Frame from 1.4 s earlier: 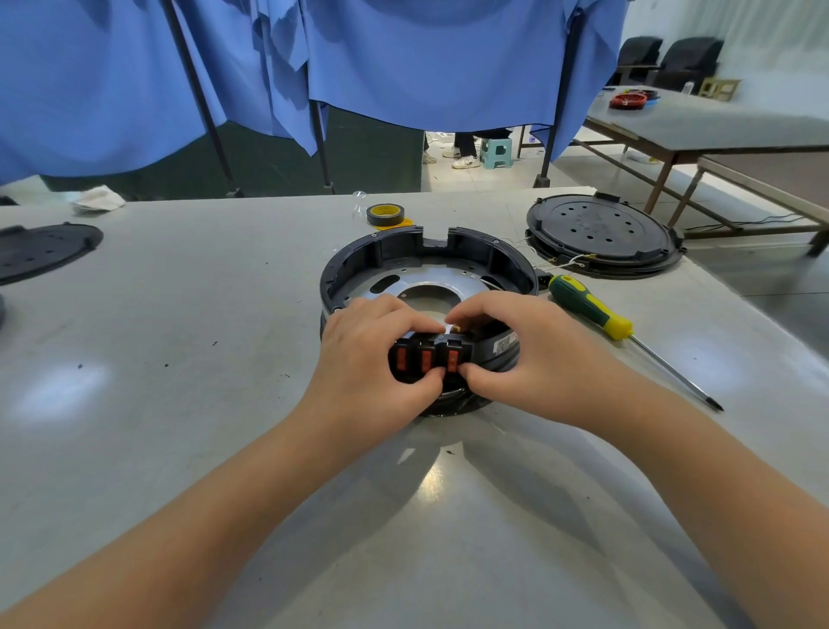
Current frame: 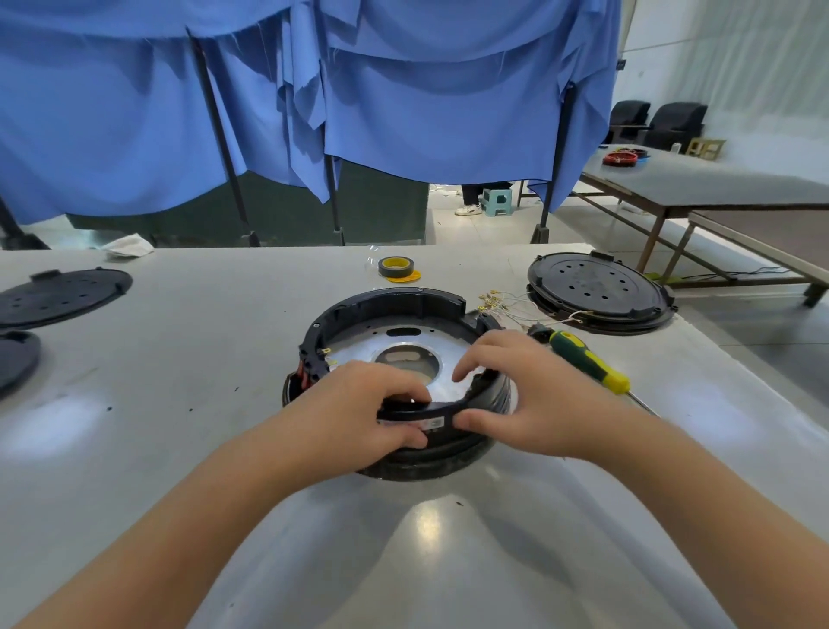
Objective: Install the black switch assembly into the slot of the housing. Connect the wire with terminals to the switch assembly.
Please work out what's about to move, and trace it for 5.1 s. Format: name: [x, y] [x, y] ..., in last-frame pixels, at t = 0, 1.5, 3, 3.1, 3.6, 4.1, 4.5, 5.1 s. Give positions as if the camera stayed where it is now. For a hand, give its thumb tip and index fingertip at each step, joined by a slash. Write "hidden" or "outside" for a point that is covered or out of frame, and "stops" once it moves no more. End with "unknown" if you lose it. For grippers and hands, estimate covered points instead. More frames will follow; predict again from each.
round black housing with metal plate: [404, 379] [411, 415] [416, 422] stops
small black switch assembly: [539, 333] [538, 332] [514, 382] [515, 381] [515, 372] [514, 371] [510, 375] [511, 387]
left hand: [431, 433]/[433, 414] [528, 421]/[483, 424] [505, 354]/[508, 379] [515, 358]/[515, 381] [520, 387]/[518, 378] [516, 391]/[519, 374] [511, 400]/[512, 377] [512, 377]/[511, 389]
right hand: [454, 417]/[453, 384] [519, 334]/[549, 329] [521, 401]/[501, 358] [522, 399]/[501, 355] [524, 372]/[517, 350] [521, 371]/[519, 346] [517, 378]/[514, 350] [529, 356]/[510, 355]

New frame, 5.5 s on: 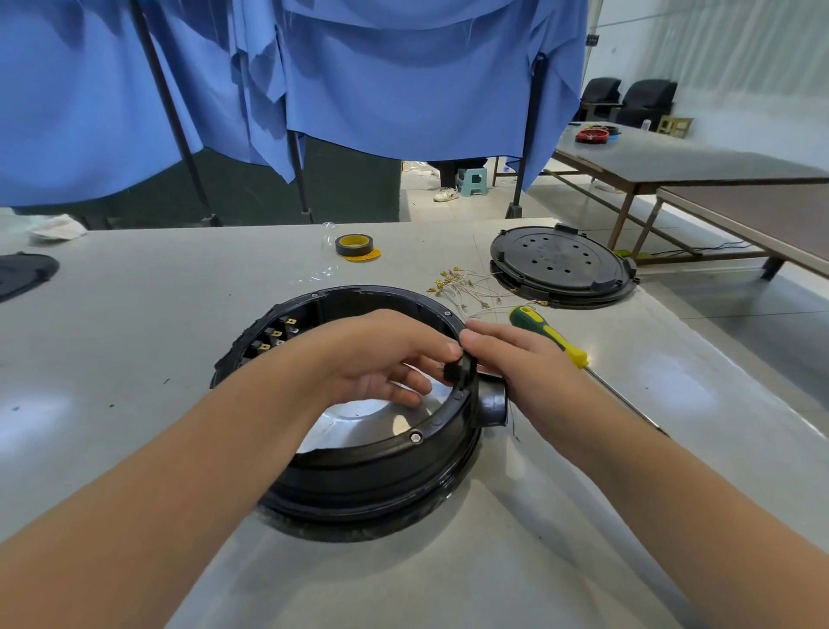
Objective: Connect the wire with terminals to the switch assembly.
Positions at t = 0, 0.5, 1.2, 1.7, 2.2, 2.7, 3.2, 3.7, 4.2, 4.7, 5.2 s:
round black housing with metal plate: [354, 409] [353, 409] [353, 408] [373, 405] [403, 395] [408, 393] [411, 396] [409, 396] [410, 399] [400, 401] [400, 401]
small black switch assembly: [459, 370] [463, 378] [459, 384] [479, 372] [506, 358] [510, 355] [510, 355] [510, 355] [510, 355] hidden hidden
white wire with brass terminals: hidden hidden hidden hidden hidden hidden hidden [483, 262] [481, 186] [342, 303] [349, 357]
left hand: [457, 355]/[459, 361] [459, 368]/[467, 364] [456, 374]/[464, 384] [475, 361]/[482, 377] [506, 340]/[510, 356] [320, 289]/[334, 282] [316, 290]/[339, 293] [316, 290]/[340, 294] [319, 290]/[343, 295] [347, 251]/[363, 293] [353, 311]/[368, 317]
right hand: [454, 338]/[453, 322] [459, 353]/[456, 324] [463, 371]/[456, 328] [485, 357]/[458, 319] [514, 335]/[477, 304] [496, 283]/[479, 271] [459, 294]/[468, 287] [483, 257]/[480, 268] [494, 184]/[491, 194] [350, 319]/[365, 328] [332, 382]/[354, 382]

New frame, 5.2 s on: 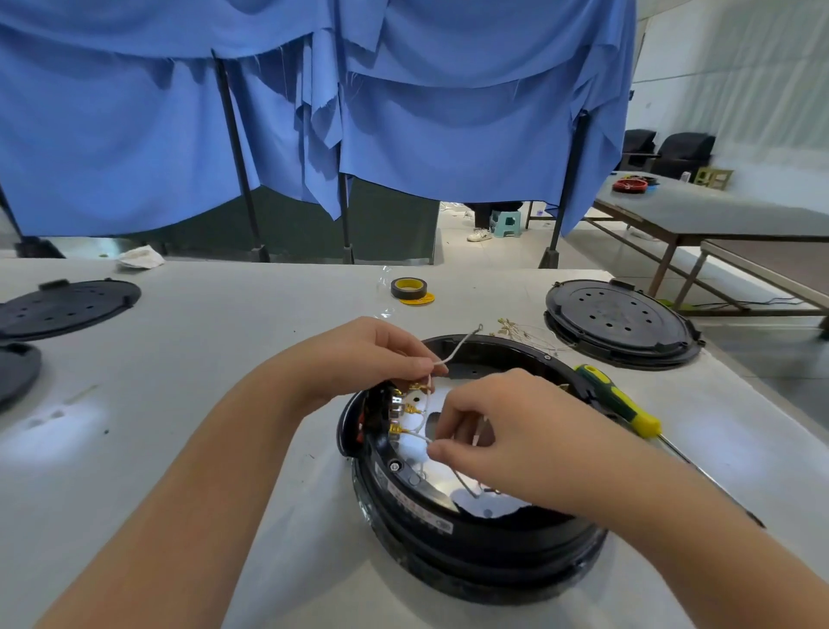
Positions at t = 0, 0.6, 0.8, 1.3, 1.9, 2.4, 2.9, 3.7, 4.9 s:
white wire with brass terminals: [431, 412] [436, 435] [436, 436] [449, 443] [441, 450] [443, 453] [443, 454] [442, 456] [440, 462]
left hand: [432, 364]/[447, 372] [444, 406]/[453, 402] [443, 396]/[446, 371] [399, 344]/[402, 340] [375, 378]/[382, 348] [373, 387]/[383, 346] [373, 396]/[383, 346] stops
right hand: [422, 439]/[439, 440] [429, 417]/[437, 392] [432, 411]/[443, 394] [419, 400]/[419, 400] [409, 396]/[410, 397] [408, 394]/[411, 401] [400, 391]/[402, 397] [405, 407]/[416, 427] [406, 429]/[406, 430]

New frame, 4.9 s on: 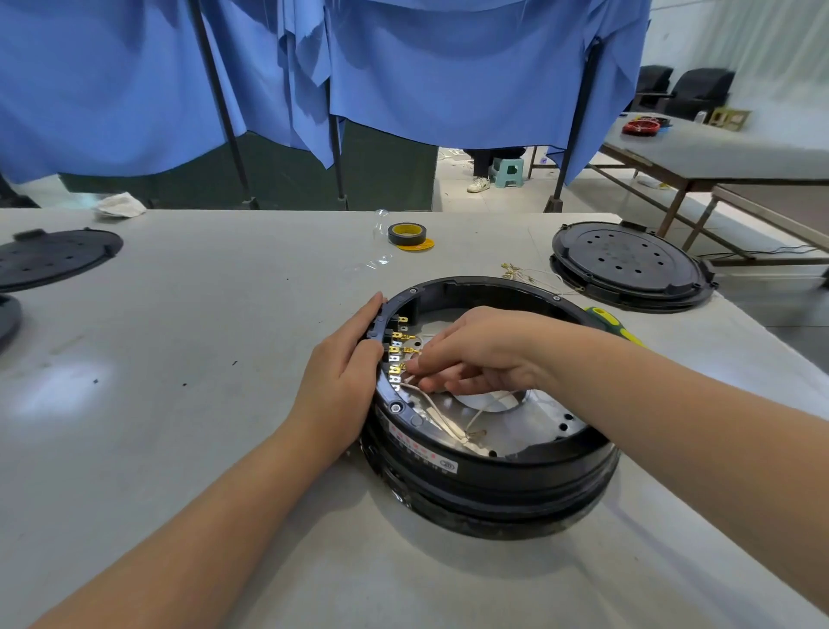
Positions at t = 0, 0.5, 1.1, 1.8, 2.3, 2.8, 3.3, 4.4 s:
white wire with brass terminals: [443, 405] [445, 406] [445, 406] [445, 406] [444, 405] [442, 402] [443, 404] [420, 393]
right hand: [407, 372]/[408, 374] [410, 379]/[416, 372] [409, 377]/[417, 369] [405, 371]/[412, 364] [402, 372]/[413, 364] [406, 363]/[432, 361] [399, 389]/[398, 390] [421, 380]/[414, 384]

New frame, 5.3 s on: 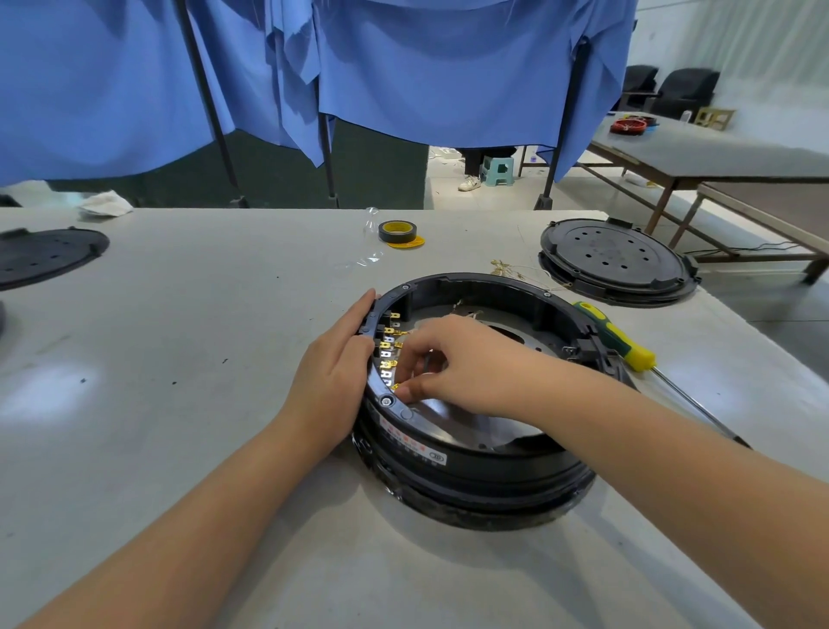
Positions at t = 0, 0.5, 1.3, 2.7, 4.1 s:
white wire with brass terminals: [405, 385] hidden hidden [443, 388] [442, 389]
right hand: [386, 394]/[393, 389] [385, 383]/[403, 383] [380, 381]/[402, 380] [426, 343]/[429, 354] [396, 352]/[413, 345]

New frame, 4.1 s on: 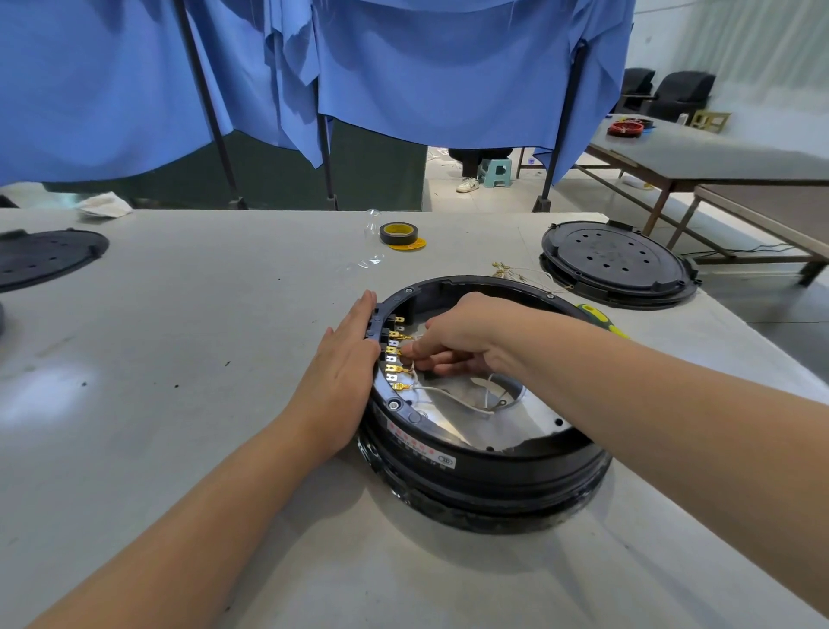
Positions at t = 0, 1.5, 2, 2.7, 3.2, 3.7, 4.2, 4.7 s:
white wire with brass terminals: [447, 392] [449, 391] [469, 402] [483, 427] [523, 401] [521, 402] [531, 392] [519, 396]
left hand: [363, 340]/[371, 286] [367, 344]/[380, 288] [368, 342]/[407, 307] [441, 337]/[484, 343] [528, 412]/[530, 420] [522, 413]/[514, 420] [563, 363]/[556, 372] [552, 355]/[570, 365]
right hand: [401, 355]/[418, 348] [402, 352]/[430, 343] [506, 357]/[488, 351] [532, 396]/[532, 396] [523, 399]/[536, 396] [571, 367]/[572, 381] [570, 362]/[572, 374] [596, 342]/[582, 299]

